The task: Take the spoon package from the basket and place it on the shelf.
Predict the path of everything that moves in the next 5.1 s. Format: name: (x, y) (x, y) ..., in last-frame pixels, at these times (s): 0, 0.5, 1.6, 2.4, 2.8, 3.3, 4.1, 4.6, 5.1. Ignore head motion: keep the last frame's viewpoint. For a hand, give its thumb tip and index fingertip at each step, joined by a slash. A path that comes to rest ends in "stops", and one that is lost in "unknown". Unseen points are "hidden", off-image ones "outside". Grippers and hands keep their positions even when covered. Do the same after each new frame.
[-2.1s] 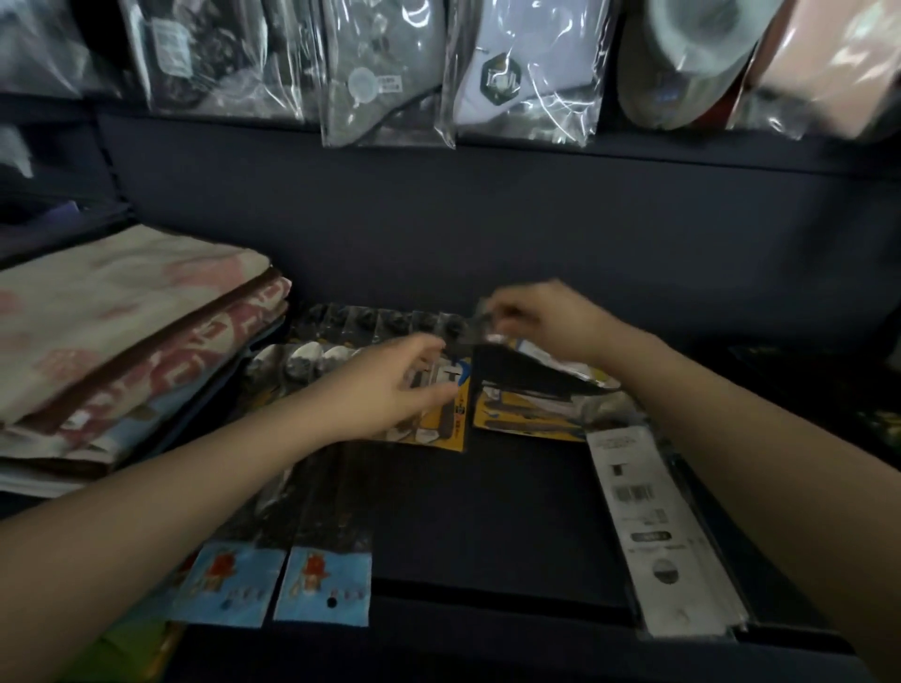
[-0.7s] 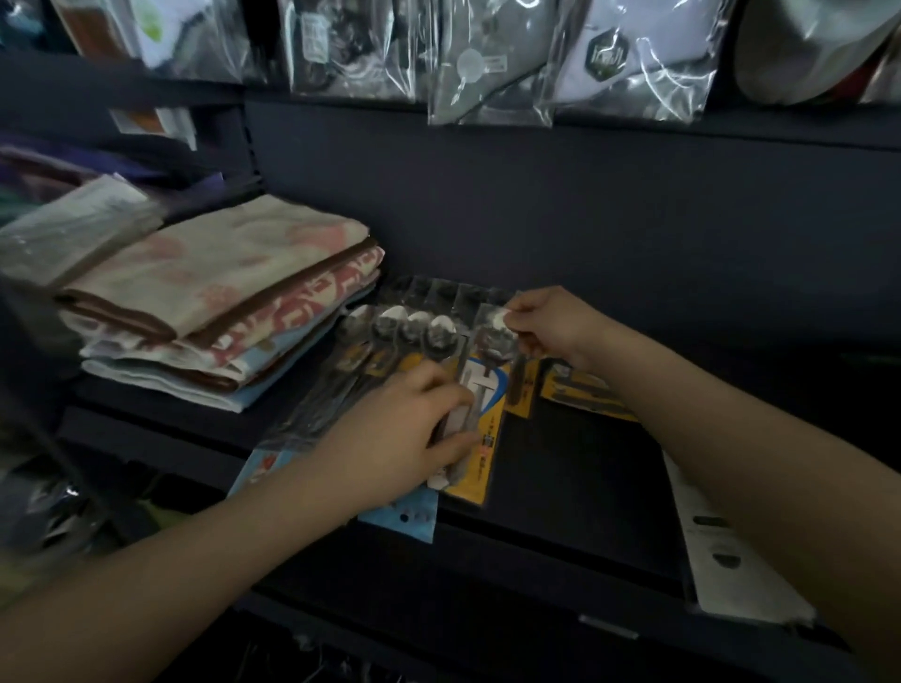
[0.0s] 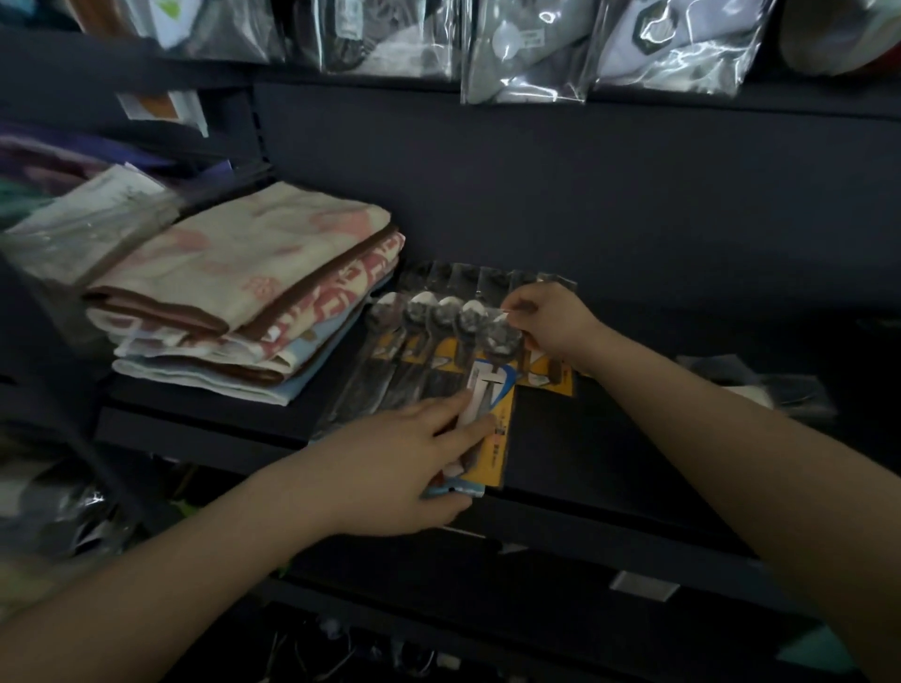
spoon in yellow card package: (486, 404) (484, 403) (498, 452) stops
spoon in yellow card package: hidden hidden (828, 429) (604, 390) (559, 414) (533, 418) (593, 422) stops
spoon in yellow card package: hidden hidden hidden hidden hidden hidden (641, 360) (675, 329) (670, 293)
left hand: (479, 498)/(510, 404) (504, 524)/(521, 406) (726, 412)/(716, 377) (551, 380)/(567, 345) (571, 462)/(537, 387) (510, 476)/(532, 400) (613, 399)/(610, 355) (661, 346)/(639, 329) (641, 271)/(659, 299)
right hand: (509, 310)/(499, 312) (532, 323)/(531, 294) (769, 322)/(783, 339) (570, 281)/(576, 249) (539, 329)/(523, 318) (532, 330)/(528, 319) (640, 381)/(629, 346) (677, 318)/(674, 314) (668, 324)/(633, 302)

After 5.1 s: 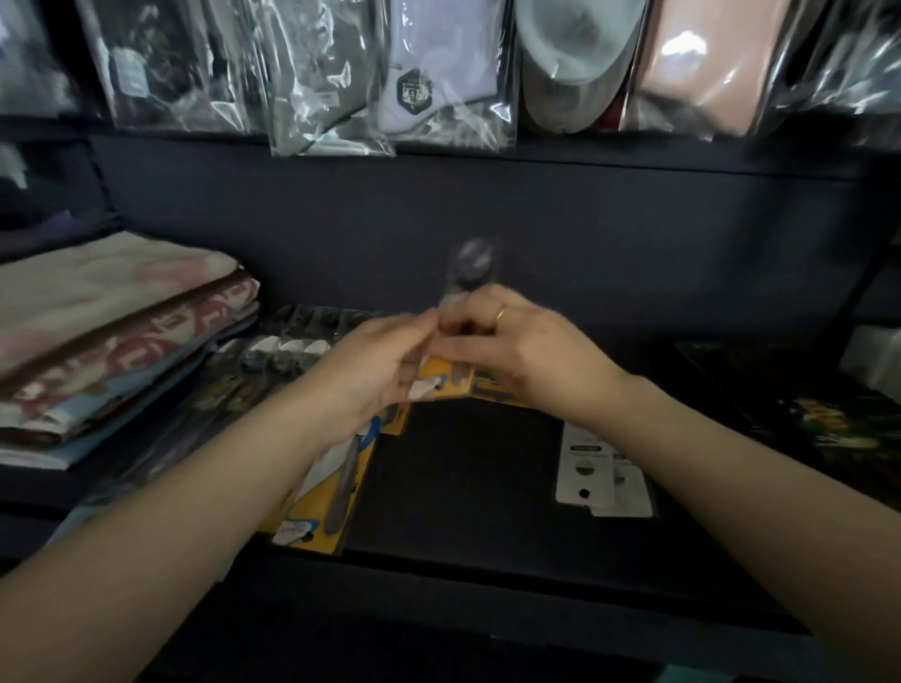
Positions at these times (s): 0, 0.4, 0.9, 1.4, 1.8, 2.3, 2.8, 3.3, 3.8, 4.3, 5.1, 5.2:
spoon in yellow card package: (335, 472) (335, 472) (335, 472) (335, 472) (335, 472) (335, 472) (335, 472) (335, 472) (335, 472) (292, 448) (333, 436) (330, 436)
spoon in yellow card package: (456, 327) (417, 356) (425, 373) (428, 374) (426, 377) (422, 367) stops
spoon in yellow card package: (587, 451) (587, 451) (587, 451) (587, 451) (587, 451) (579, 434) (556, 449) (529, 392) (407, 450) (380, 452) (379, 443) (379, 443)
left hand: (433, 307)/(462, 333) (404, 358)/(408, 373) (420, 422)/(418, 388) (427, 430)/(430, 382) (411, 436)/(426, 377) (493, 427)/(510, 393) (566, 542)/(577, 436) (491, 424)/(521, 405) (393, 484)/(407, 414) (310, 551)/(361, 440) (275, 528)/(336, 428) (268, 524)/(335, 432)
right hand: (469, 357)/(428, 337) (450, 293)/(456, 286) (445, 335)/(450, 340) (451, 337)/(459, 343) (449, 332)/(475, 342) (560, 384)/(590, 364) (552, 378)/(557, 383) (591, 335)/(588, 316) (445, 356)/(437, 351) (419, 370)/(412, 358) (371, 340)/(367, 340) (382, 333)/(381, 326)

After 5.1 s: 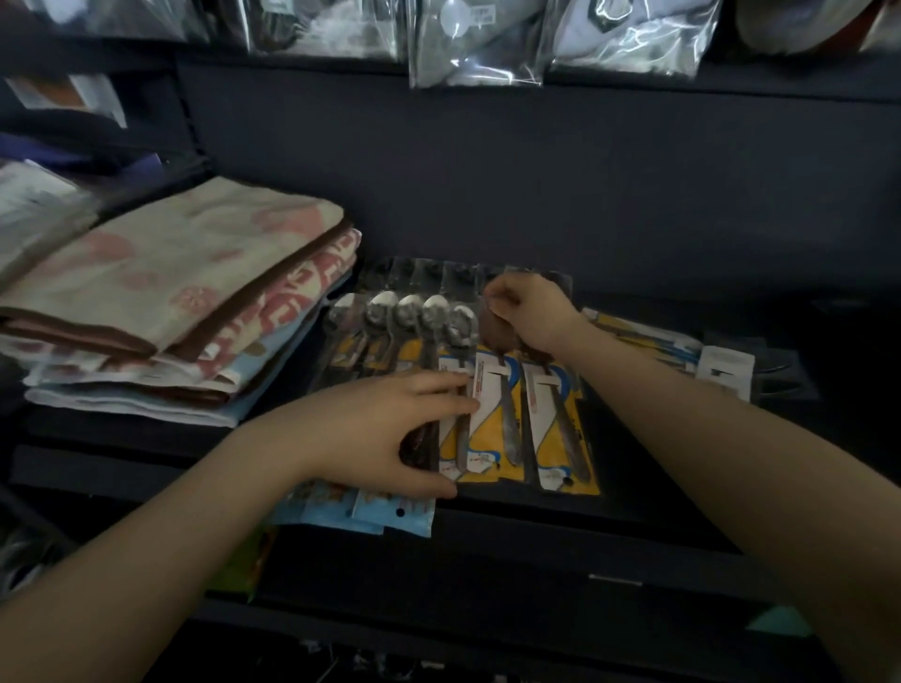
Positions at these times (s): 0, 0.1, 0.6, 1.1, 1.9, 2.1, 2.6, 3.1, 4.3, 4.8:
spoon in yellow card package: (494, 397) (494, 398) (505, 397) (540, 407) stops
spoon in yellow card package: (552, 406) (552, 406) (555, 401) (559, 391) (582, 416) stops
spoon in yellow card package: (725, 373) (725, 373) (725, 373) (725, 373) (690, 377) (703, 368) (654, 427) (599, 402) (594, 415) (588, 423)
left hand: (461, 487)/(495, 389) (453, 483)/(495, 393) (473, 479)/(508, 403) (545, 425)/(527, 385) (650, 455)/(590, 361) (694, 427)/(626, 377) (556, 387)/(573, 405) (565, 442)/(562, 455) (615, 512)/(591, 403) (667, 349)/(665, 304)
right hand: (491, 295)/(481, 295) (508, 288)/(498, 280) (540, 311)/(537, 312) (592, 295)/(571, 289) (693, 373)/(637, 366) (653, 376)/(625, 383) (649, 306)/(658, 291) (618, 317)/(606, 308) (627, 326)/(628, 311) (717, 323)/(711, 310)

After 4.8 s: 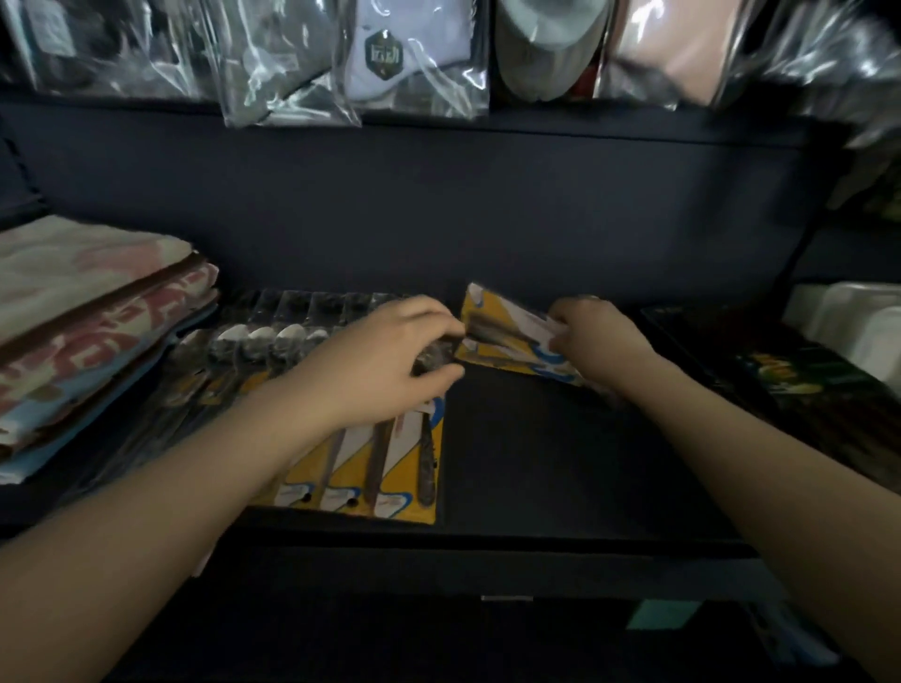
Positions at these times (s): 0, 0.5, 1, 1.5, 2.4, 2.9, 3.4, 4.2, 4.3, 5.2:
spoon in yellow card package: (524, 327) (523, 363) (548, 303) (493, 335) (452, 356) (444, 327) stops
spoon in yellow card package: hidden hidden (578, 394) (578, 394) (578, 394) (580, 394) (543, 349) (486, 414) (481, 411) (489, 433)
left hand: (470, 362)/(478, 320) (511, 373)/(517, 324) (533, 307)/(529, 324) (452, 367)/(451, 342) (435, 382)/(431, 332) (475, 338)/(485, 298) (519, 338)/(495, 335) (418, 503)/(429, 427) (426, 517)/(432, 428) (440, 496)/(467, 404)
right hand: (554, 335)/(551, 323) (540, 386)/(536, 358) (570, 293)/(570, 257) (518, 280)/(510, 280) (454, 314)/(457, 318) (499, 398)/(498, 367) (522, 316)/(496, 317) (474, 355)/(474, 372) (473, 358)/(487, 375) (430, 356)/(421, 332)

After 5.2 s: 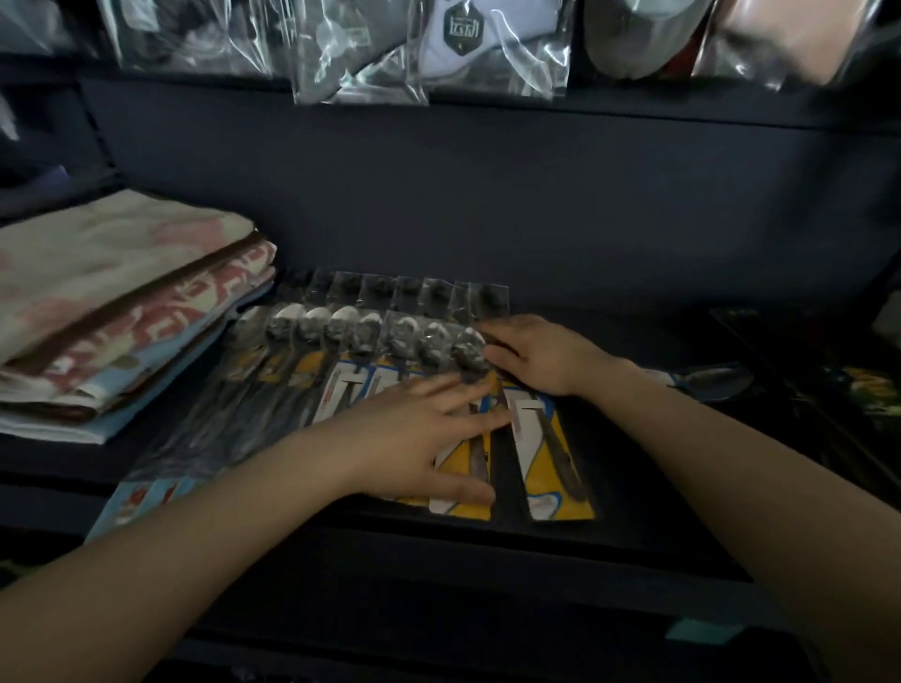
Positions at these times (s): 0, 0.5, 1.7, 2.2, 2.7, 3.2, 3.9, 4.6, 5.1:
spoon in yellow card package: (539, 430) (533, 432) (502, 430) (501, 442) (501, 442) (501, 442) (501, 442) (507, 435) (503, 421)
spoon in yellow card package: (664, 380) (664, 380) (664, 380) (605, 407) (602, 317) (564, 344) (533, 355) (548, 355) (548, 355)
left hand: (493, 492)/(522, 400) (495, 484)/(514, 376) (471, 524)/(496, 401) (543, 402)/(552, 361) (608, 355)/(617, 354) (545, 451)/(531, 366) (521, 446)/(524, 361) (475, 503)/(472, 390) (187, 621)/(273, 439)
right hand: (482, 347)/(472, 322) (509, 334)/(515, 312) (529, 417)/(522, 378) (664, 373)/(695, 346) (624, 205)/(626, 195) (572, 301)/(566, 301) (536, 317)/(550, 292) (459, 425)/(479, 354) (307, 502)/(337, 410)

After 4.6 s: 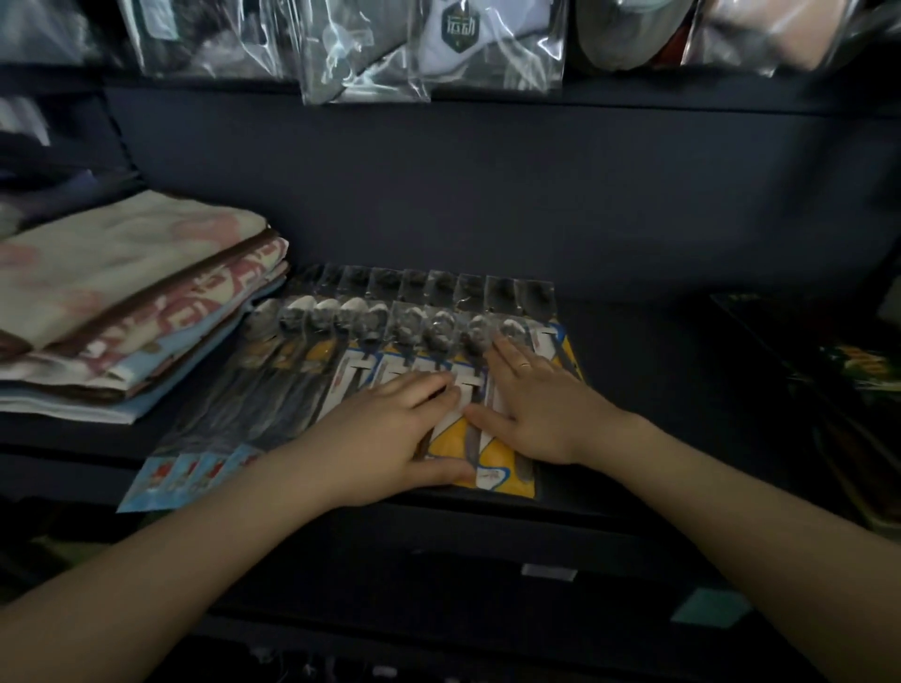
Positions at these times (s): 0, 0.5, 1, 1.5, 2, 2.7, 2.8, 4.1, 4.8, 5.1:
stack of brown chopstick packs: (845, 380) (845, 380) (845, 380) (845, 380) (845, 380) outside outside outside outside outside
left hand: (475, 475)/(474, 373) (210, 573)/(286, 418) (252, 527)/(300, 411) (319, 555)/(376, 421) (624, 560)/(648, 471) outside/(856, 414) outside/(859, 413) outside outside outside
right hand: (462, 407)/(482, 341) (318, 476)/(346, 393) (312, 449)/(337, 389) (442, 470)/(452, 401) outside/(874, 431) outside outside outside outside outside

